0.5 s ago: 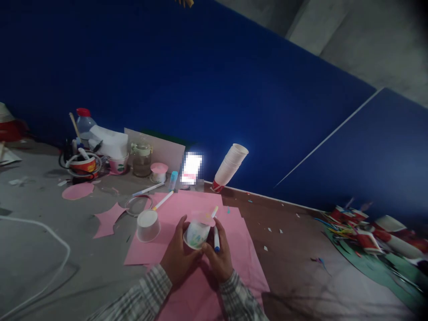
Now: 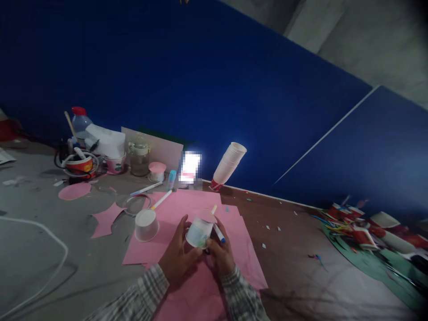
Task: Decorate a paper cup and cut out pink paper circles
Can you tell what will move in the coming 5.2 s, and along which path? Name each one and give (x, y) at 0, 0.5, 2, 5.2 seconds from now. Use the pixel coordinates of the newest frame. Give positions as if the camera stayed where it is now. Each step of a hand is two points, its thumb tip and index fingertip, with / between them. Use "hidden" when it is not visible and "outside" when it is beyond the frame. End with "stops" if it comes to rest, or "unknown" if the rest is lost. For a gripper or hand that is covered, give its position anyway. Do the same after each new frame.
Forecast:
decorated paper cup with pink lid: (200, 231) (198, 229) (189, 222) hidden
white marker with blue end: (219, 234) (218, 234) (215, 223) (221, 216)
white marker with green end: (214, 210) (214, 210) (214, 210) (231, 224)
left hand: (200, 247)/(188, 216) (201, 243)/(196, 220) (189, 229)/(188, 218) unknown
right hand: (207, 240)/(211, 216) (207, 241)/(213, 216) (221, 227)/(217, 221) (237, 224)/(231, 222)

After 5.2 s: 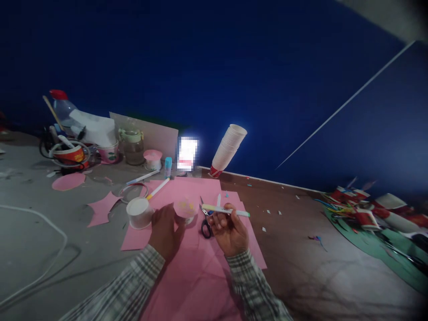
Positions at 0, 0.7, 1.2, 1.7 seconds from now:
white marker with green end: (226, 210) (213, 224) (219, 223) (274, 211)
right hand: (233, 209)/(228, 208) (209, 215)/(206, 229) (218, 214)/(212, 227) (271, 197)/(263, 207)

